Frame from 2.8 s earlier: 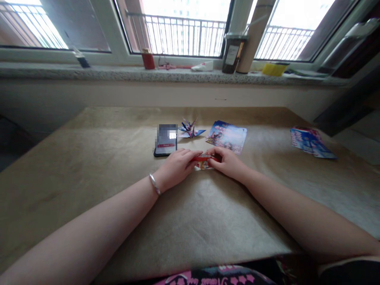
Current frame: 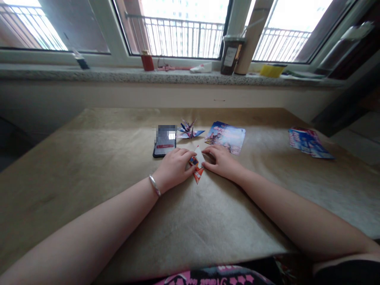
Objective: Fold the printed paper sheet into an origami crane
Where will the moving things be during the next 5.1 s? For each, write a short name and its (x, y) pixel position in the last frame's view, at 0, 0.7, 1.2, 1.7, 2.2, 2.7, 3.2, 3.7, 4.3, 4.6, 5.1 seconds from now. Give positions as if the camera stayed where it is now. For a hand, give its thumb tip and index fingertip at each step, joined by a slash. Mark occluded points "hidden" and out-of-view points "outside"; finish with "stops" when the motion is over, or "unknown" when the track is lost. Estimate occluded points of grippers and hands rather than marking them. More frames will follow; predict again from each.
left hand: (196, 165)/(196, 157) (194, 165)/(198, 164) (194, 165)/(196, 163) (193, 165)/(197, 165) (194, 166)/(199, 165) (193, 166)/(197, 165) (193, 169)/(197, 168) (187, 168)/(194, 169) (195, 173)/(205, 170) (194, 171)/(202, 168) (195, 169)/(195, 171)
right hand: (203, 163)/(202, 154) (205, 161)/(205, 160) (205, 164)/(207, 165) (206, 165)/(204, 165) (206, 164)/(201, 165) (206, 164)/(202, 167) (208, 165)/(203, 168) (211, 166)/(207, 168) (206, 168)/(202, 160) (206, 168)/(202, 160) (206, 168)/(203, 168)

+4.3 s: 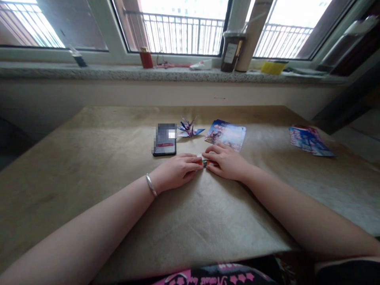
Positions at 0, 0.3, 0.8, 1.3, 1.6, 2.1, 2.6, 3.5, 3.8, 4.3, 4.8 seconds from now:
left hand: (196, 171)/(205, 169) (195, 170)/(202, 167) (195, 167)/(195, 169) (196, 165)/(199, 163) (196, 165)/(198, 164) (195, 167)/(197, 165) (198, 166)/(194, 167) (196, 167)/(195, 167) (195, 167)/(195, 167) (196, 169)/(199, 167) (194, 169)/(200, 165)
right hand: (207, 167)/(202, 158) (206, 167)/(202, 158) (207, 166)/(204, 166) (203, 167)/(202, 165) (203, 168)/(205, 168) (203, 166)/(204, 168) (204, 165)/(203, 165) (203, 164)/(201, 165) (204, 165)/(206, 166) stops

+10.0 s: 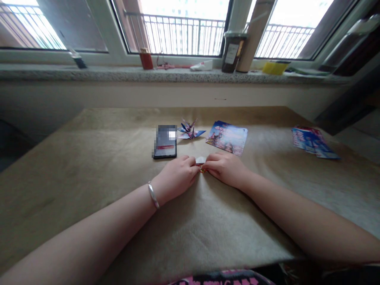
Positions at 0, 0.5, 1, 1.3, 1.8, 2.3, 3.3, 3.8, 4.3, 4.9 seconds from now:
left hand: (197, 173)/(197, 173) (195, 174)/(194, 176) (194, 172)/(193, 176) (196, 173)/(195, 175) (194, 174)/(197, 175) (193, 172)/(199, 174) (198, 173)/(202, 167) (197, 170)/(201, 168) (202, 178)/(201, 168) (196, 171)/(197, 171)
right hand: (206, 168)/(203, 170) (209, 168)/(207, 171) (210, 169)/(207, 171) (210, 169)/(208, 172) (212, 169)/(209, 172) (215, 170)/(212, 172) (212, 164)/(205, 165) (213, 169)/(204, 168) (205, 173)/(206, 169) (204, 172)/(202, 169)

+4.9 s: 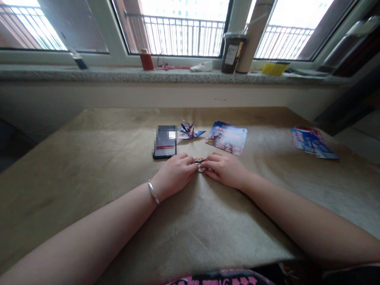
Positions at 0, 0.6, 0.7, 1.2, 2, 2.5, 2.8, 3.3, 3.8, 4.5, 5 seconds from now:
right hand: (204, 172)/(201, 169) (203, 173)/(202, 172) (203, 173)/(203, 172) (203, 172)/(204, 173) (205, 168)/(205, 170) (207, 168)/(209, 169) (206, 167)/(210, 170) (207, 165)/(210, 168) (206, 165)/(209, 167) (208, 168)/(206, 171) (213, 169)/(211, 172)

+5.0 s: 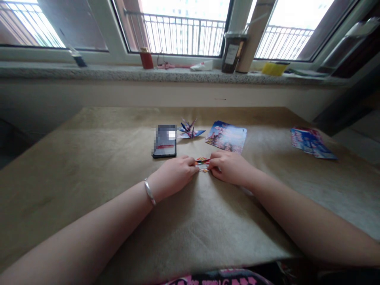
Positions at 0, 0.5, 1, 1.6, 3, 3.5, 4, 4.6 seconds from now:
left hand: (194, 173)/(194, 175) (193, 173)/(196, 174) (193, 172)/(197, 173) (195, 172)/(195, 173) (197, 172)/(201, 157) (194, 170)/(204, 160) (193, 167)/(198, 167) (197, 172)/(201, 172)
right hand: (213, 169)/(210, 171) (215, 168)/(213, 171) (215, 170)/(210, 171) (211, 161)/(211, 164) (207, 171)/(203, 158) (207, 168)/(207, 167) (206, 165)/(206, 168) (207, 173)/(206, 173)

